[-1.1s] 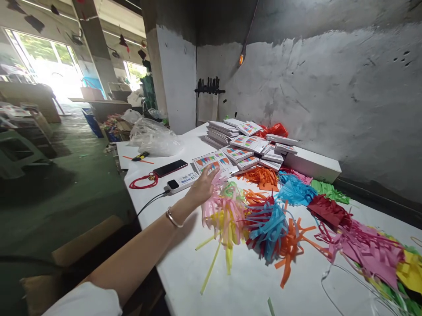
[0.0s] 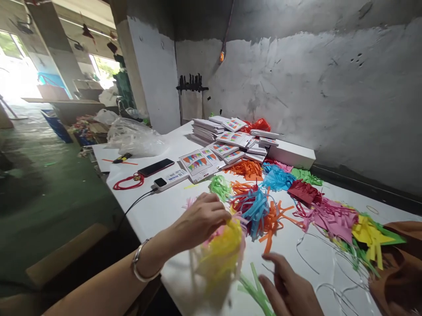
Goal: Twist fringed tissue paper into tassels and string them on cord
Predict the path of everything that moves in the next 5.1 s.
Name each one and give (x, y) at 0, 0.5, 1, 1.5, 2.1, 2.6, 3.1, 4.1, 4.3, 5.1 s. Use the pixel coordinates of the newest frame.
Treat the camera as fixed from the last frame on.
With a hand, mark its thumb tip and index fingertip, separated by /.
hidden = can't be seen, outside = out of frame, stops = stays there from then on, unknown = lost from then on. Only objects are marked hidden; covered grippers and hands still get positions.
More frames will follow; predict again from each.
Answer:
yellow tissue tassel: (223, 249) (240, 275) (249, 286) (255, 315) outside outside outside outside outside (226, 268)
white cord with needle: (333, 276) (333, 276) (333, 276) (356, 295) (354, 292) (351, 293) (349, 294) (346, 285) (346, 286) (319, 257)
left hand: (228, 219)/(230, 223) (247, 266)/(251, 241) (234, 231)/(245, 222) (265, 272)/(270, 275) (268, 275)/(270, 277) (266, 280)/(267, 281) (261, 292)/(268, 302) (263, 297)/(268, 307) (265, 299)/(268, 303) (275, 315)/outside

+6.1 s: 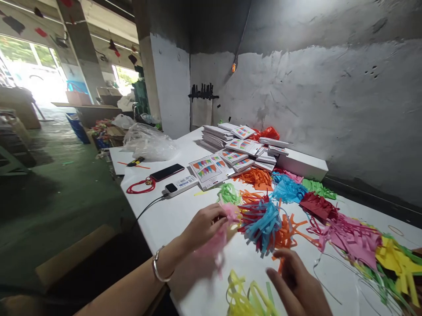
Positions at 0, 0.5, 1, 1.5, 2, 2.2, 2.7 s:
pink tissue tassel: (218, 233) (249, 219) (256, 260) outside outside outside outside
yellow tissue tassel: (232, 222) (233, 238) (232, 222) stops
bunch of pink tassels: (210, 248) (215, 269) (200, 220) stops
white cord with needle: (343, 276) (343, 276) (343, 276) outside outside outside outside
left hand: (227, 217)/(227, 221) (228, 257)/(234, 261) (268, 278)/(278, 277) outside/(289, 315) (299, 315)/outside (298, 314)/outside (293, 311)/(286, 315)
right hand: (267, 267)/(271, 260) (281, 223)/(279, 232) (289, 292)/(281, 291) outside outside outside outside

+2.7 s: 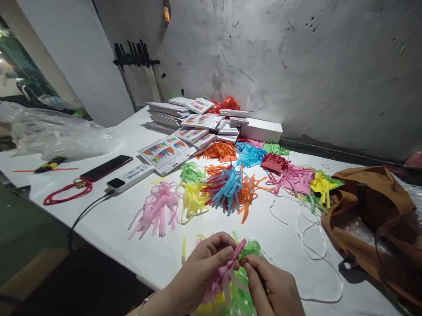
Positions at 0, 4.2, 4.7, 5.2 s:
pink tissue tassel: (223, 276) (215, 242) stops
left hand: (237, 248)/(235, 253) (245, 251)/(252, 258) (244, 252)/(252, 254) (248, 273)/(252, 284)

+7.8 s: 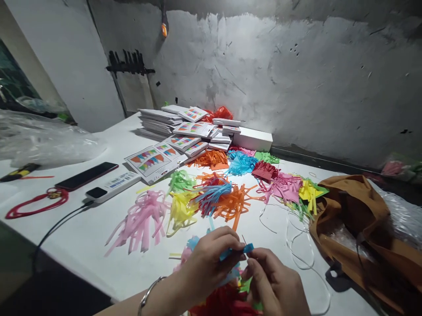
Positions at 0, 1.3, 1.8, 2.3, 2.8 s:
blue tissue tassel: (228, 259) (259, 284) stops
orange tissue tassel: (232, 203) (236, 206) (268, 260) (238, 260) (229, 287)
white cord with needle: (300, 246) hidden (303, 232) (306, 239) (305, 253)
left hand: (242, 250)/(244, 255) (255, 183)/(253, 180) (259, 252)/(262, 263) (229, 228)/(230, 211) (248, 242)/(244, 246)

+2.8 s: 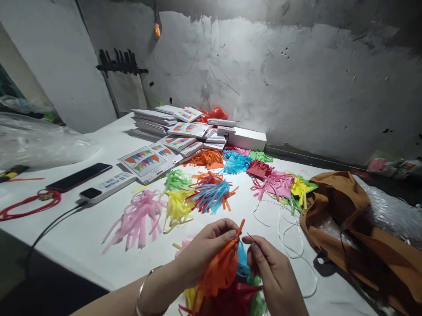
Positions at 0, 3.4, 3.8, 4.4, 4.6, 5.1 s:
orange tissue tassel: (221, 266) hidden hidden (271, 202) stops
green tissue tassel: (177, 181) (177, 185) (189, 175) (205, 194) (207, 197) (213, 190)
white cord with needle: (290, 239) hidden hidden (230, 208) stops
left hand: (239, 231)/(236, 236) (176, 175)/(173, 173) (183, 176)/(186, 176) (210, 180)/(218, 177) (227, 187)/(230, 192) (225, 179)/(226, 188)
right hand: (253, 243)/(240, 244) (199, 208)/(197, 220) unknown

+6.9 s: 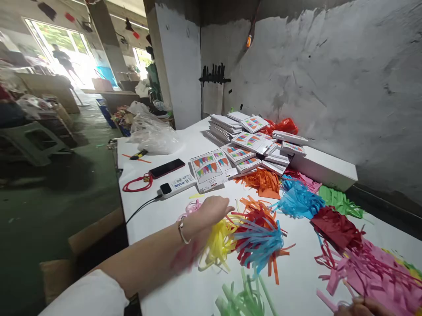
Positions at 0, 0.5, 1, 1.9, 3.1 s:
yellow tissue tassel: (220, 241) (252, 275) (259, 307) (253, 308) (249, 275)
left hand: (235, 212)/(230, 217) (257, 261)/(253, 250) (268, 288)/(265, 280) (261, 282)/(261, 284) outside

